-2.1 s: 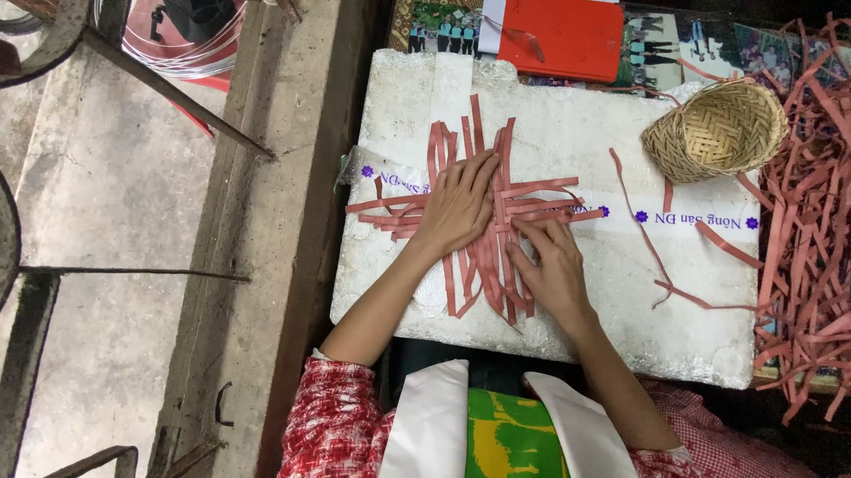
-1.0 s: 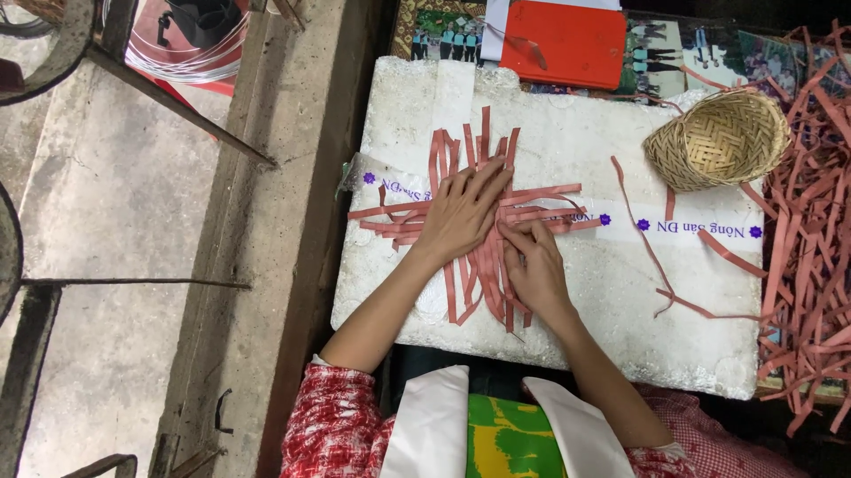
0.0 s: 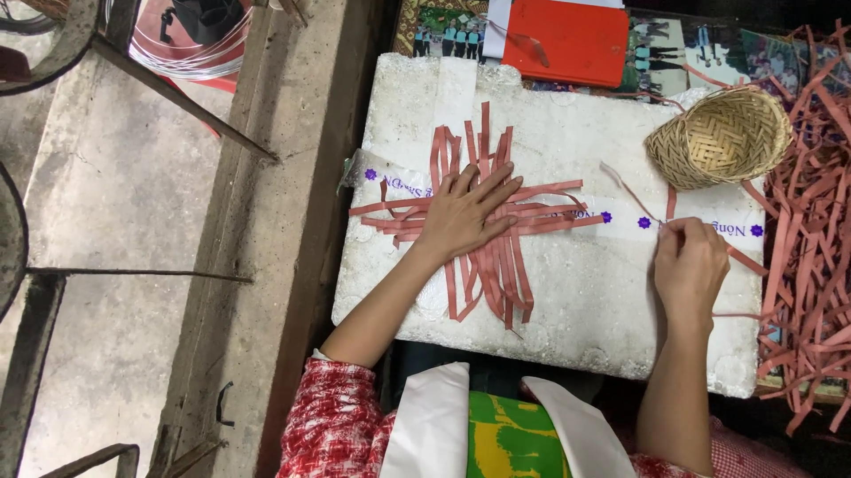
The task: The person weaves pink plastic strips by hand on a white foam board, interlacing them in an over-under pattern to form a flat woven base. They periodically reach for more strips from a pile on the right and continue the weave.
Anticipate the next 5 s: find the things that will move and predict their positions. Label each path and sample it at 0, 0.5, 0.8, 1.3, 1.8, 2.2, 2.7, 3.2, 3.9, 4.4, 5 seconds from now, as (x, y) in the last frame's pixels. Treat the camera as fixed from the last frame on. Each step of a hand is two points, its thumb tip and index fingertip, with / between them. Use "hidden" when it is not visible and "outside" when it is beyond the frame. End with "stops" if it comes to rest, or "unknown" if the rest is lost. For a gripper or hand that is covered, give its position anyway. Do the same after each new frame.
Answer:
pink plastic strip: (664, 226) (574, 194) (564, 192) (557, 187) (554, 186) (540, 201) (564, 208) (548, 222) (541, 214) (531, 221) (522, 226)
left hand: (514, 220)/(520, 178) (517, 221)/(519, 184) (516, 220)/(519, 183) (516, 221)/(520, 183) (517, 221)/(521, 182) (522, 220)/(523, 181) (523, 222)/(520, 170) (521, 220)/(535, 188) (520, 218)/(532, 191) (520, 219)/(528, 188) (520, 219)/(521, 190)
right hand: (671, 230)/(670, 233) (572, 192)/(570, 195) (573, 194)/(569, 199) (566, 188)/(561, 195) (553, 193)/(547, 200) (541, 211)/(538, 213) (567, 209)/(551, 211) (557, 221)/(537, 225) (548, 238)/(538, 222) (533, 254)/(537, 240) (523, 256)/(527, 240)

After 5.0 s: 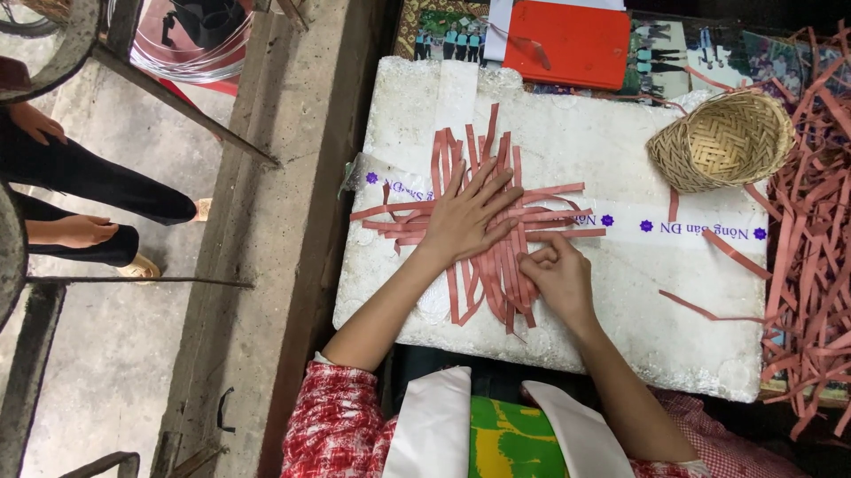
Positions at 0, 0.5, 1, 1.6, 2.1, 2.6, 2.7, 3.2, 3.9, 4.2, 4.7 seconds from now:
left hand: (519, 221)/(521, 192) (517, 220)/(518, 193) (517, 221)/(520, 192) (517, 221)/(517, 195) (496, 212)/(520, 189) (473, 223)/(485, 200) (480, 233)/(481, 208) (483, 237)/(474, 208) (483, 234)/(474, 211) (484, 234)/(473, 208) (483, 234)/(473, 200)
right hand: (523, 258)/(527, 242) (526, 253)/(531, 240) (524, 255)/(528, 243) (528, 257)/(529, 245) (514, 241)/(510, 226) (511, 239)/(509, 229) (509, 236)/(508, 228) (511, 235)/(511, 205) (510, 233)/(506, 211) (509, 232)/(509, 217) (508, 231)/(496, 202)

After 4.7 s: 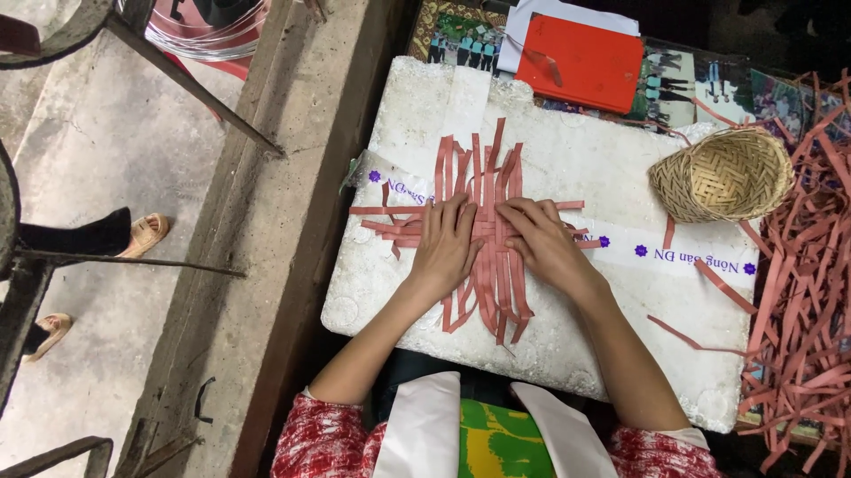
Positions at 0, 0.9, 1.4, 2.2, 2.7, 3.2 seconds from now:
left hand: (480, 242)/(473, 206) (447, 217)/(445, 192) (455, 207)/(445, 211) (507, 240)/(497, 199) stops
right hand: (505, 241)/(496, 210) (505, 243)/(498, 214) (504, 242)/(494, 215) (508, 245)/(506, 210) (519, 262)/(501, 240) (799, 283)/(808, 285)

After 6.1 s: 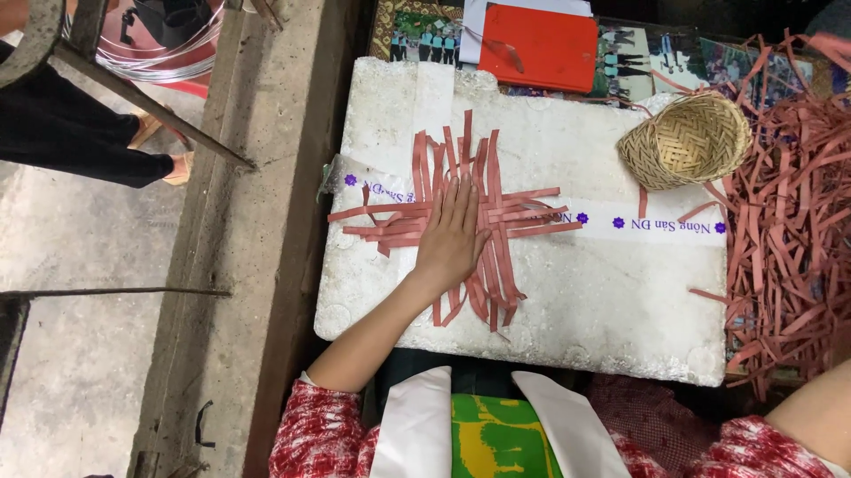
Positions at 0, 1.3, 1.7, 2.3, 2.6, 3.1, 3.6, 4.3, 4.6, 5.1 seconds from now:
pink plastic strip: hidden hidden hidden (778, 115) (524, 191) (488, 198) stops

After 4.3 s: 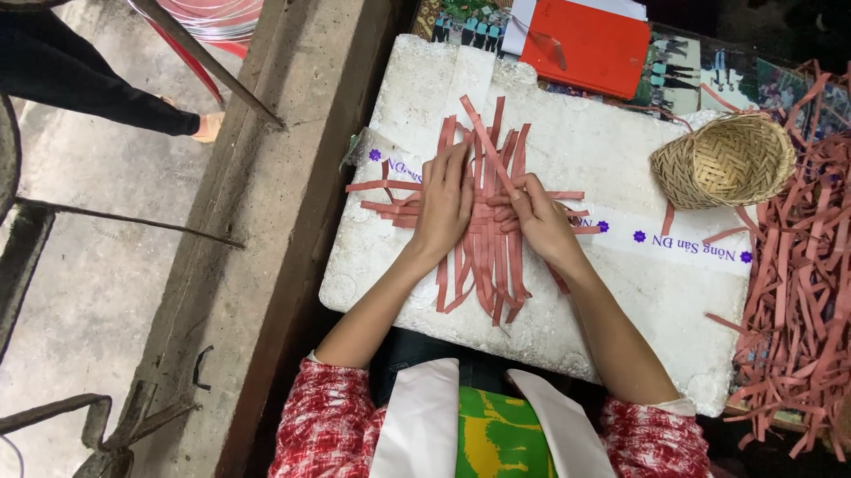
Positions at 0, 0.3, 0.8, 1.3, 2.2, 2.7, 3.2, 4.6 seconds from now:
pink plastic strip: (513, 193) (513, 190) (513, 190) (515, 185) (510, 152) (502, 149) (508, 151) (510, 149)
left hand: (467, 181)/(465, 141) (461, 166)/(460, 153) (455, 168)/(452, 158) (455, 169)/(455, 143) (459, 170)/(461, 161) (470, 173)/(464, 165) (471, 179)/(467, 167) (476, 171)/(472, 160)
right hand: (511, 191)/(500, 189) (516, 188)/(504, 188) (516, 188)/(506, 190) (517, 184)/(505, 184) (491, 152)/(495, 149) (488, 150)/(491, 151) (492, 156)/(495, 148) (485, 165)/(492, 152)

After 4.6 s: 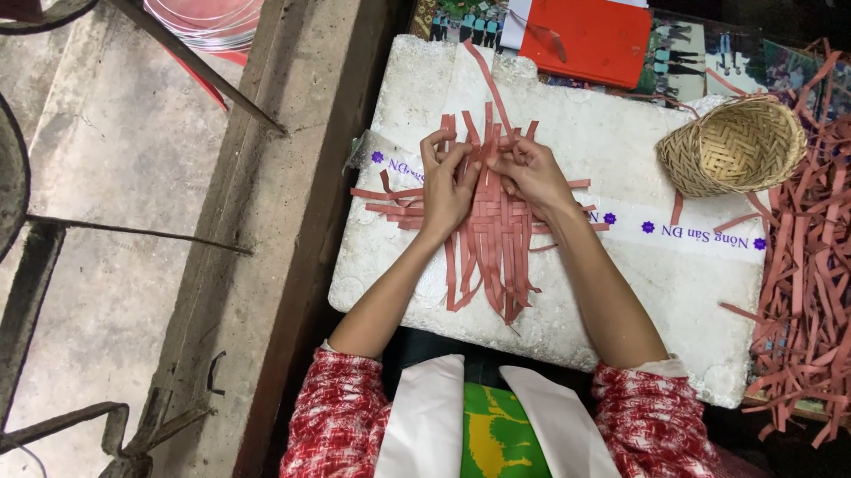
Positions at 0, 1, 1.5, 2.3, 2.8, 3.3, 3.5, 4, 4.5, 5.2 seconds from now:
pink plastic strip: (512, 143) (513, 148) (509, 150) (513, 148) (549, 114) (530, 129) (514, 144) (516, 165) (510, 168) (493, 172)
left hand: (478, 167)/(474, 156) (489, 175)/(469, 140) (491, 166)/(472, 140) (484, 167)/(474, 144) (485, 164)/(479, 149) (488, 165)/(492, 156) (488, 165)/(498, 157) (483, 166)/(460, 137) (468, 163)/(458, 133) (466, 160)/(469, 132)
right hand: (487, 160)/(494, 147) (486, 163)/(490, 151) (486, 161)/(490, 153) (492, 159)/(488, 157) (554, 116)/(534, 116) (528, 130)/(512, 128) (519, 144)/(502, 143) (513, 170)/(515, 151) (527, 168)/(528, 165) (512, 186)/(507, 164)

